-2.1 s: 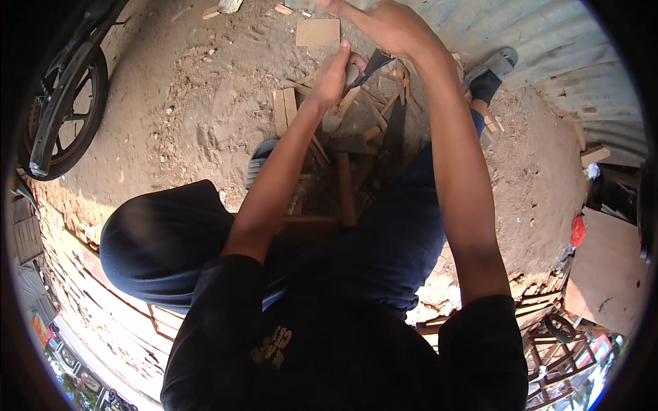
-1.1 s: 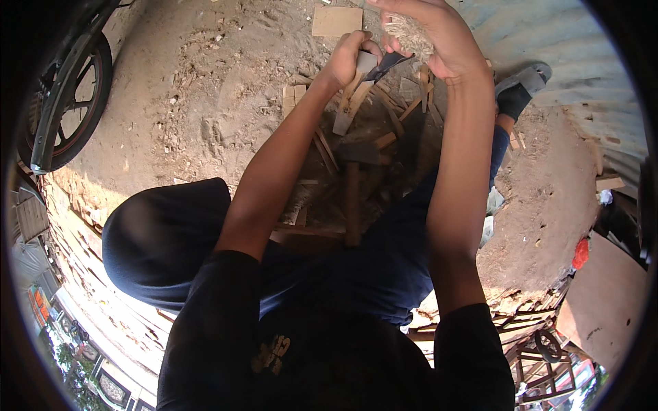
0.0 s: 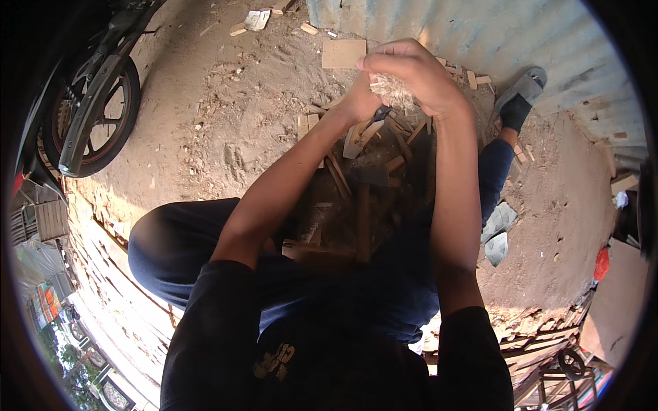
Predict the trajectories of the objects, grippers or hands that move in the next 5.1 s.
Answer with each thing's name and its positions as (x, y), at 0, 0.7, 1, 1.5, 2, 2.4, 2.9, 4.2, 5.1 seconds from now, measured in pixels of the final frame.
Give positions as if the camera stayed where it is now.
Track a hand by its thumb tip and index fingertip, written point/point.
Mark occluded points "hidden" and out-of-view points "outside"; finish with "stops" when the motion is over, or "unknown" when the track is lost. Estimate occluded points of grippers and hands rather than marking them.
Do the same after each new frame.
chisel with frayed wooden handle: (387, 101) (374, 91) (380, 78) (381, 68) (369, 70) (376, 84) (406, 160) hidden (380, 148)
thick wooden plank: (360, 132) (358, 128) (358, 125) (355, 125) (355, 122) (357, 127) (325, 108) (333, 126) (325, 124)
thin light wood strip: (371, 130) (371, 130) (371, 130) (371, 130) (364, 112) (369, 118) (323, 100) (353, 121) (362, 139)
left hand: (397, 91)/(400, 84) (384, 63)/(381, 70) (376, 67)/(377, 77) (366, 64)/(373, 87) (368, 70)/(368, 78) (393, 71)/(391, 63) (298, 23)/(309, 46) (335, 63)/(336, 86) (296, 68)/(305, 89)
right hand: (362, 62)/(365, 77) (332, 62)/(343, 76) (346, 33)/(339, 46) (352, 18)/(344, 27) (348, 15)/(340, 28) (375, 34)/(366, 47) (422, 121)/(411, 136) (345, 119)/(350, 119) (383, 137)/(371, 139)

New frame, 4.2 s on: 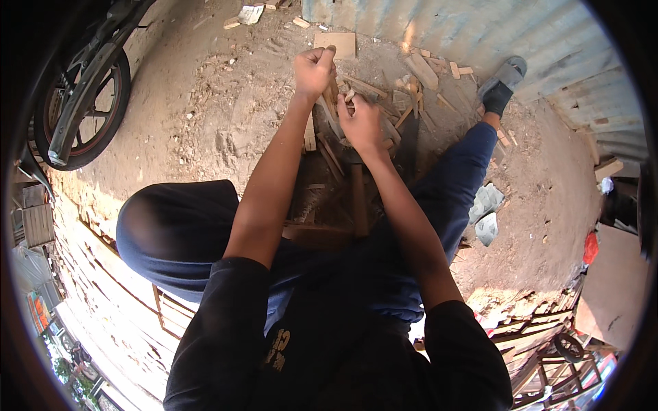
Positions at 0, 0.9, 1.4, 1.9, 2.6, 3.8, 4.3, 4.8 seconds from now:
chisel with frayed wooden handle: hidden (377, 118) (377, 118) (377, 118) (377, 118) (393, 122) (374, 105) (361, 99)
thick wooden plank: (329, 105) (320, 104) (323, 105) (330, 104) (331, 106) (343, 107) stops
thin light wood strip: (349, 99) (357, 120) (425, 92) (414, 97) stops
left hand: (332, 47)/(333, 68) (295, 51)/(303, 71) (298, 52)/(304, 71) (313, 54)/(318, 74) (324, 55)/(319, 77) (345, 60)/(357, 77) (344, 64)/(354, 64) (340, 79)/(352, 72)
right hand: (340, 99)/(345, 100) (374, 120)/(362, 123) (409, 96)/(401, 102) (354, 156)/(362, 160) (350, 166)/(364, 165) (377, 123)/(383, 123) (363, 112)/(368, 113) (360, 102)/(362, 101)

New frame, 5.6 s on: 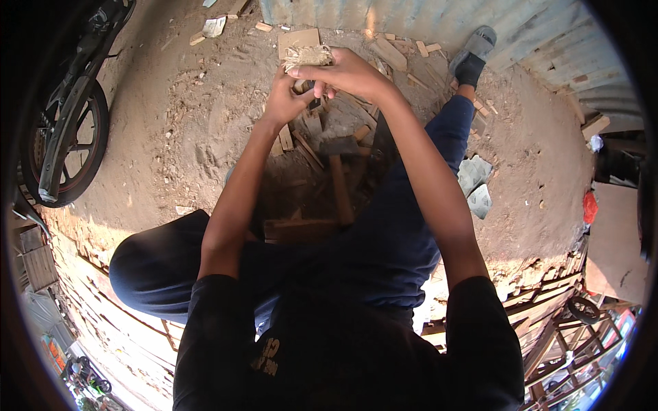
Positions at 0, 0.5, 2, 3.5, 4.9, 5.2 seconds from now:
hatchet with wooden handle: (338, 179) (341, 179) (365, 94) (362, 110) (384, 88) (474, 15)
left hand: (321, 90)/(318, 75) (324, 88)/(311, 74) (330, 89)/(308, 65) (331, 90)/(309, 61) (320, 74)/(290, 58) (332, 80)/(303, 59)
right hand: (297, 72)/(314, 69) (325, 166)/(327, 175) (358, 99)/(369, 99) (349, 119)/(357, 112) (374, 96)/(381, 107) unknown

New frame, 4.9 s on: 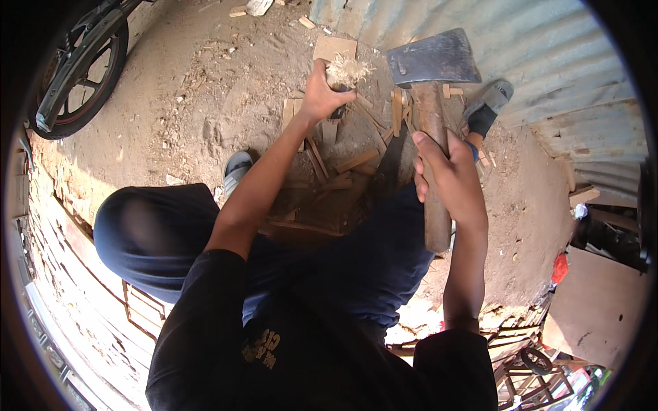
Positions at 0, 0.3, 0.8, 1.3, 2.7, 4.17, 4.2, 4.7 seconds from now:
chisel with frayed wooden handle: (345, 80) (356, 85) (353, 84) (351, 89) (289, 81) (410, 158) (411, 159) (372, 159)
thick wooden plank: (331, 125) (334, 130) (332, 130) (335, 131) (318, 108) (329, 103) (329, 103) (301, 106)
hatchet with wooden handle: (432, 132) (541, 118) (494, 113) (407, 127) (343, 168) (355, 178) stops
left hand: (357, 90)/(333, 65) (366, 99)/(345, 70) (361, 99)/(339, 72) (366, 103)/(344, 74) (301, 71)/(296, 60) (329, 67)/(321, 53) (329, 69)/(319, 54) (264, 74)/(259, 79)
right hand: (417, 134)/(417, 143) (577, 64)/(549, 56) (491, 101)/(471, 113) (393, 124)/(396, 143) (335, 169)/(347, 170) (396, 152)/(402, 152) (400, 151)/(403, 153) (376, 150)/(376, 155)

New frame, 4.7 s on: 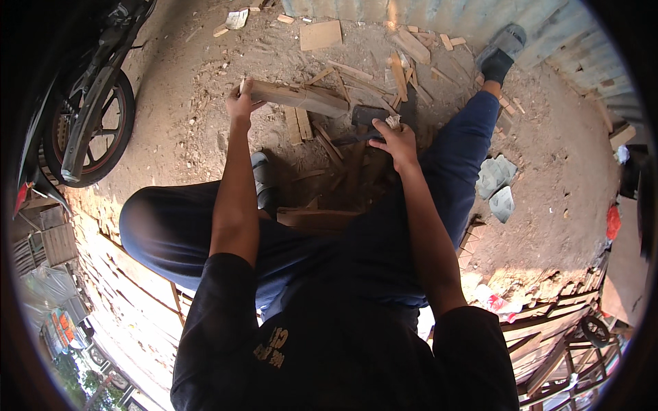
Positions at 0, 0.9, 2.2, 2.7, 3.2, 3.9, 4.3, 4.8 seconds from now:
chisel with frayed wooden handle: (378, 129) (375, 133) (367, 114) (345, 93) (354, 97) (358, 98) (361, 99) (365, 94)
thick wooden plank: (298, 98) (309, 107) (306, 107) (302, 109) (306, 108) (306, 112) (309, 110) (311, 108)
left hand: (252, 79)/(251, 84) (298, 104)/(289, 92) (300, 104)/(290, 104) (299, 101)/(295, 102) (302, 99)/(290, 107) (286, 97)/(285, 106) (296, 112)/(296, 107) (298, 112)/(295, 106)
right hand: (378, 119)/(383, 125) (373, 132)/(383, 127) (358, 121)/(371, 109) (340, 105)/(353, 85) (349, 108)/(362, 87) (352, 108)/(366, 88) (354, 108)/(369, 88) (357, 97)/(374, 90)

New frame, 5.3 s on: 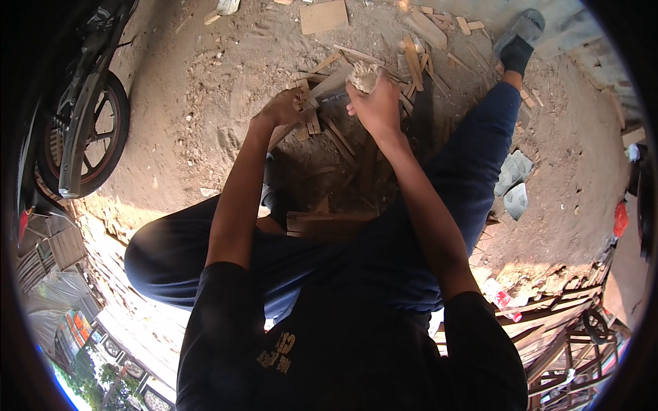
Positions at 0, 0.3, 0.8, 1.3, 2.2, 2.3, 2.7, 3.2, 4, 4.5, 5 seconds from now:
chisel with frayed wooden handle: (352, 85) (338, 88) (311, 83) (311, 68) (322, 82) (330, 81) (326, 82) (330, 81) (327, 78) (338, 76) (335, 74)
thick wooden plank: (313, 100) (309, 103) (290, 126) (283, 130) stops
hatchet with wooden handle: (367, 159) (367, 159) (367, 159) (367, 159) (371, 94) (372, 40) (302, 105) (319, 113) (345, 95) (362, 77) outside
left hand: (307, 116)/(301, 98) (307, 119)/(299, 102) (305, 106)/(303, 79) (333, 66)/(326, 54) (346, 70)/(338, 67) (353, 74)/(345, 70) (347, 78)/(339, 75) (346, 75)/(340, 68) (351, 64)/(343, 64) (360, 55)/(351, 53) (357, 60)/(350, 56)
right hand: (347, 82)/(363, 81) (333, 84)/(349, 79) (304, 82)/(327, 64) (359, 62)/(378, 62) (406, 68)/(408, 72) outside (346, 102)/(361, 100) (348, 87)/(359, 114) (382, 48)/(383, 89) (385, 36)/(392, 69) outside

